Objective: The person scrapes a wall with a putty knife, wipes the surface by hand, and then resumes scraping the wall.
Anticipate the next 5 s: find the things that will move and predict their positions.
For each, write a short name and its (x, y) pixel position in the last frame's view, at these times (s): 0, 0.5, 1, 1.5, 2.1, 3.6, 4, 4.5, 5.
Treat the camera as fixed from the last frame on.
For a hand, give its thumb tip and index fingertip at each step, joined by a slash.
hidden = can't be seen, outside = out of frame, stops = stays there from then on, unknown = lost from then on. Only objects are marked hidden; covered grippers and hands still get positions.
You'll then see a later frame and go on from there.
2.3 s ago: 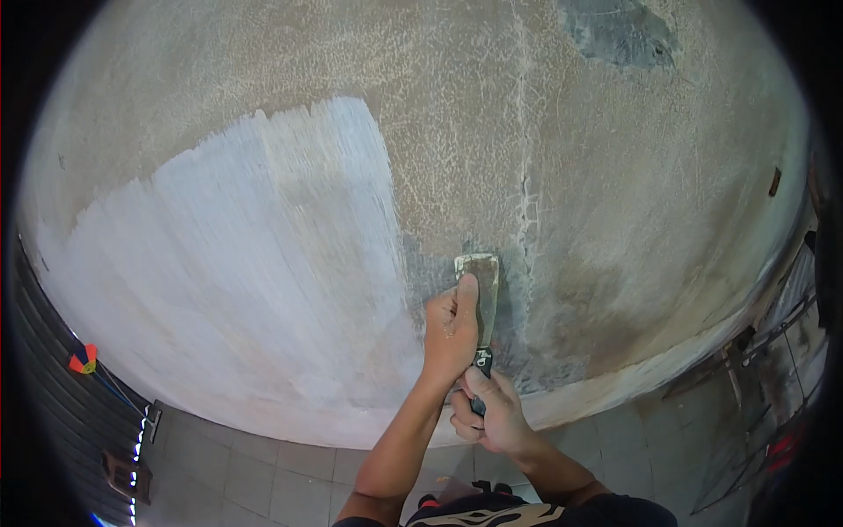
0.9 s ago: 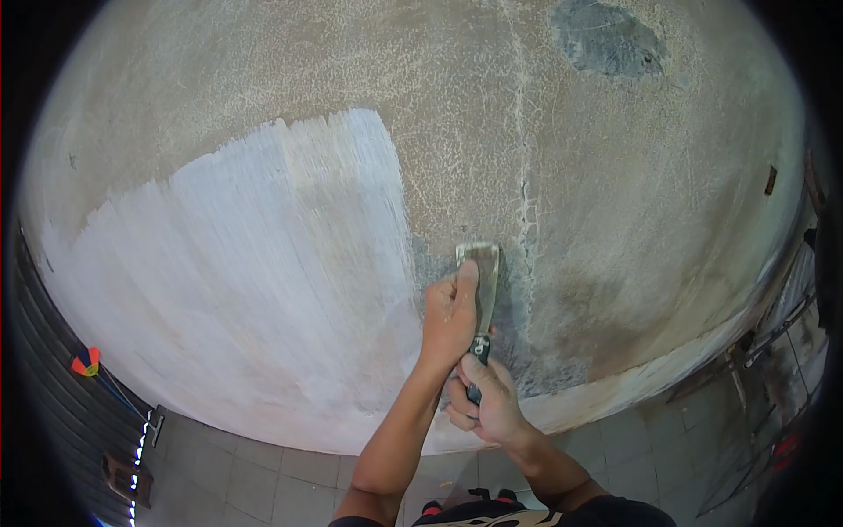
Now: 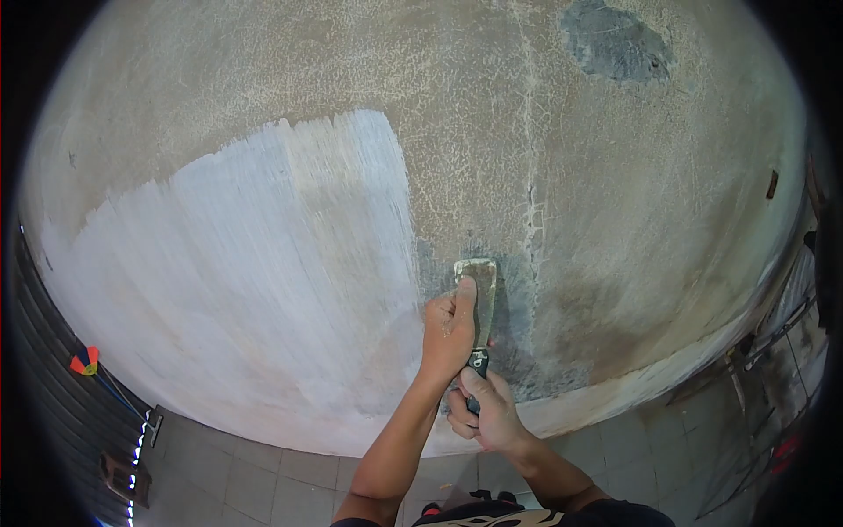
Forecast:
metal putty knife with black handle: (482, 332) (479, 324) (475, 336) (468, 333) (468, 329) (458, 331) (455, 329) (455, 325) (459, 316)
left hand: (470, 272)/(483, 310) (465, 261)/(482, 306) (463, 277)/(481, 316) (453, 270)/(474, 310) (456, 267)/(472, 307) (448, 272)/(462, 311) (445, 265)/(459, 307) (444, 264)/(451, 312) (446, 251)/(464, 298)
right hand: (473, 360)/(468, 385) (467, 360)/(460, 384) (461, 370)/(456, 391) (456, 369)/(449, 392) (454, 362)/(449, 386) (446, 360)/(441, 384) (443, 361)/(440, 386) (445, 357)/(438, 383) (448, 356)/(442, 382)

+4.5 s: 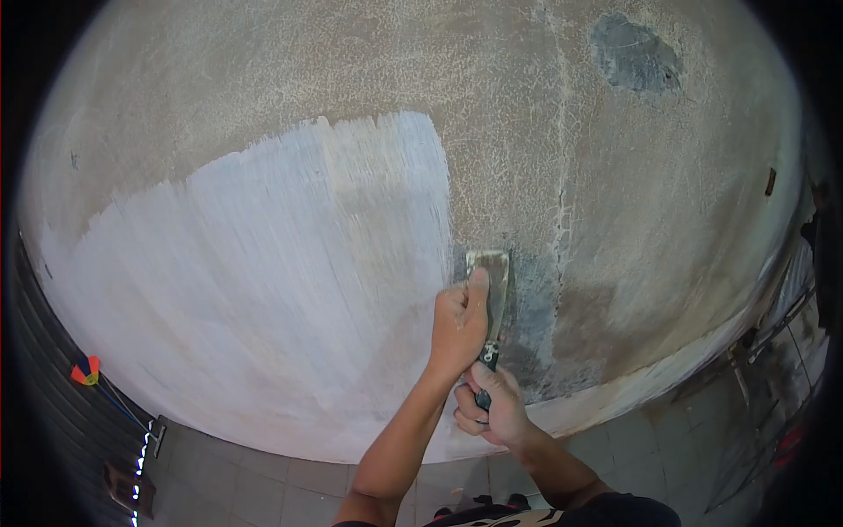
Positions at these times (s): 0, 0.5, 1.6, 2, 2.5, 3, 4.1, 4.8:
metal putty knife with black handle: (494, 325) (499, 316) (498, 326) (510, 320) (511, 317) (506, 322) (522, 302) (523, 302)
left hand: (482, 266)/(488, 313) (486, 253)/(501, 299) (488, 258)/(499, 298) (500, 253)/(512, 295) (499, 251)/(510, 289) (495, 262)/(506, 301) (505, 239)/(514, 285) (512, 242)/(520, 285)
right hand: (486, 357)/(478, 384) (488, 356)/(483, 383) (489, 355)/(482, 384) (506, 348)/(497, 381) (503, 346)/(496, 375) (499, 356)/(494, 383) (515, 338)/(509, 368) (514, 342)/(510, 370)

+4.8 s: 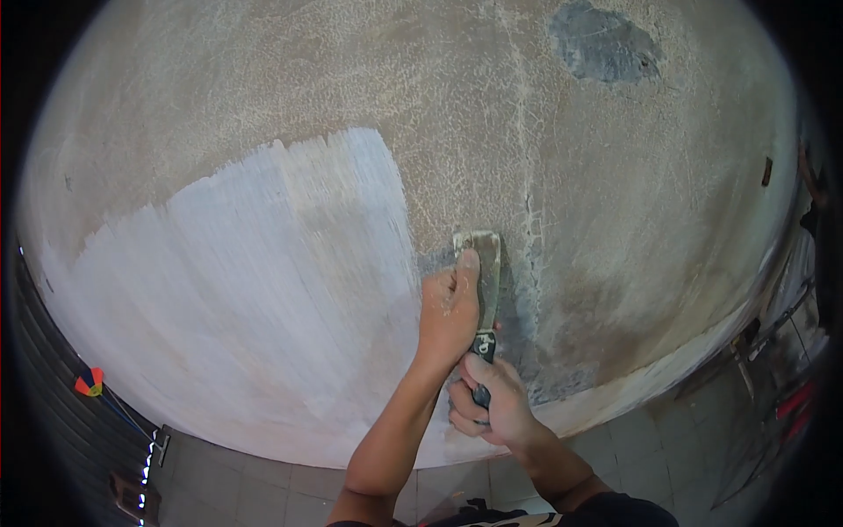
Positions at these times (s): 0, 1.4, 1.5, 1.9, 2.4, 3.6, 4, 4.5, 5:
metal putty knife with black handle: (487, 314) (503, 306) (501, 314) (527, 469) (514, 394) (487, 348) (489, 343) (486, 348) (483, 354)
left hand: (474, 252)/(486, 296) (488, 239)/(500, 284) (489, 251)/(502, 293) (416, 500)/(407, 496) (512, 414)/(515, 407) (468, 287)/(471, 322) (470, 279)/(476, 316) (469, 286)/(476, 321) (466, 291)/(474, 325)
right hand: (478, 355)/(475, 383) (494, 341)/(488, 371) (493, 348)/(487, 377) (531, 489)/(531, 481) (519, 429)/(525, 419) (485, 375)/(480, 379) (486, 375)/(484, 382) (481, 377)/(480, 382) (481, 381)/(478, 386)

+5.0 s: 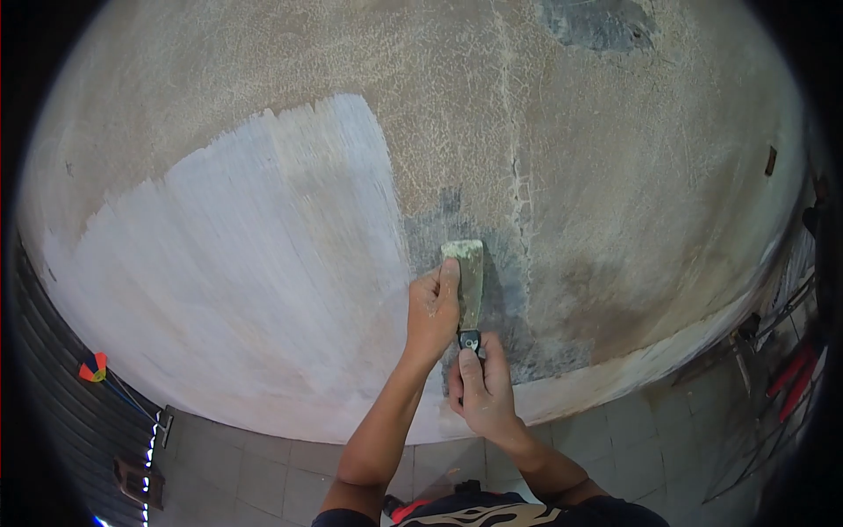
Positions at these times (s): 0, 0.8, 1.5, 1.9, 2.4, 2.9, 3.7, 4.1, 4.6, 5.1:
metal putty knife with black handle: (469, 319) (489, 334) (492, 316) (500, 309) (501, 299) (500, 302) (500, 283) (495, 283) (492, 293) (492, 270)
left hand: (453, 255)/(461, 290) (473, 280)/(478, 306) (480, 254)/(482, 288) (484, 246)/(486, 283) (482, 236)/(486, 275) (482, 241)/(486, 277) (480, 217)/(486, 258) (477, 220)/(481, 261) (471, 227)/(473, 267) (468, 201)/(476, 243)
right hand: (467, 346)/(464, 352) (486, 355)/(482, 361) (490, 342)/(481, 347) (504, 333)/(493, 338) (500, 327)/(492, 332) (501, 328)/(492, 335) (499, 312)/(490, 319) (495, 313)/(486, 319) (489, 320)/(491, 331) (490, 302)/(490, 311)

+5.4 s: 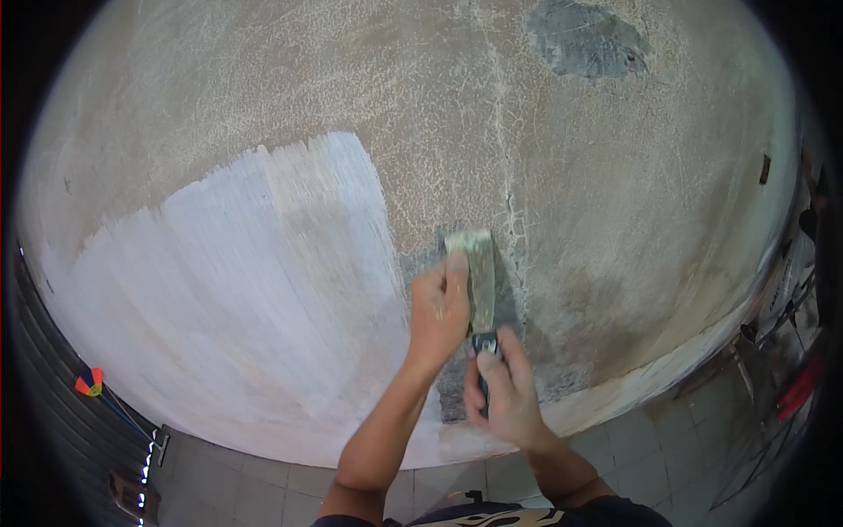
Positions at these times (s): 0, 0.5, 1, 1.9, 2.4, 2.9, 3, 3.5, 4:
metal putty knife with black handle: (482, 319) (483, 307) (495, 328) (499, 330) (506, 308) (500, 320) (498, 326) (496, 304) (495, 316)
left hand: (457, 251)/(470, 288) (460, 238)/(470, 277) (475, 263)/(476, 299) (480, 267)/(478, 304) (486, 239)/(489, 281) (480, 249)/(479, 289) (480, 255)/(479, 295) (477, 232)/(483, 279) (473, 246)/(476, 289)
right hand: (486, 348)/(477, 354) (481, 340)/(482, 349) (492, 360)/(489, 369) (498, 355)/(495, 363) (504, 338)/(497, 345) (499, 350)/(492, 355) (499, 347)/(488, 352) (491, 339)/(492, 345) (493, 342)/(493, 350)

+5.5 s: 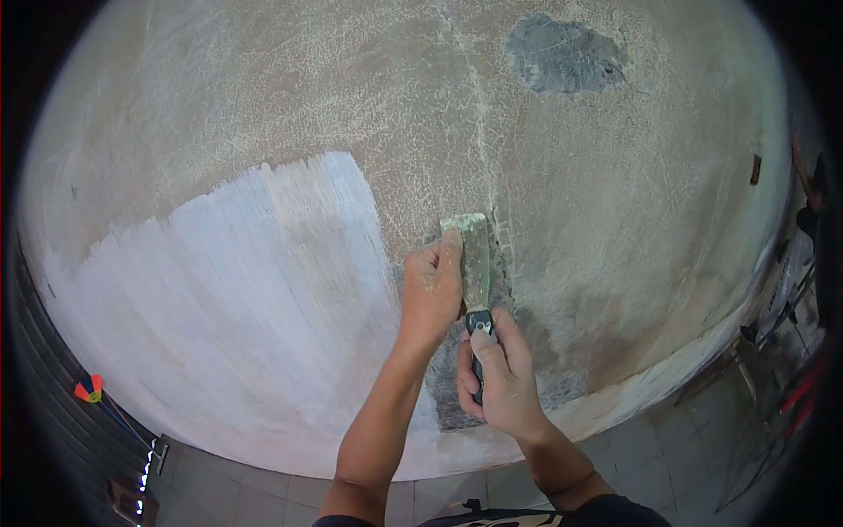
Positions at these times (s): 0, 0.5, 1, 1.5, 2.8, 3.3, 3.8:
metal putty knife with black handle: (477, 299) (474, 313) (469, 300) (465, 306) (452, 302) (447, 310) (446, 318)
left hand: (454, 229)/(465, 276) (452, 241)/(457, 285) (445, 229)/(451, 275) (441, 237)/(445, 279) (427, 231)/(431, 276) (423, 242)/(432, 285) (423, 250)/(430, 292)
right hand: (478, 331)/(469, 337) (474, 336)/(469, 341) (465, 333)/(464, 340) (461, 335)/(465, 342) (449, 336)/(451, 344) (442, 341)/(446, 348) (444, 346)/(444, 353)

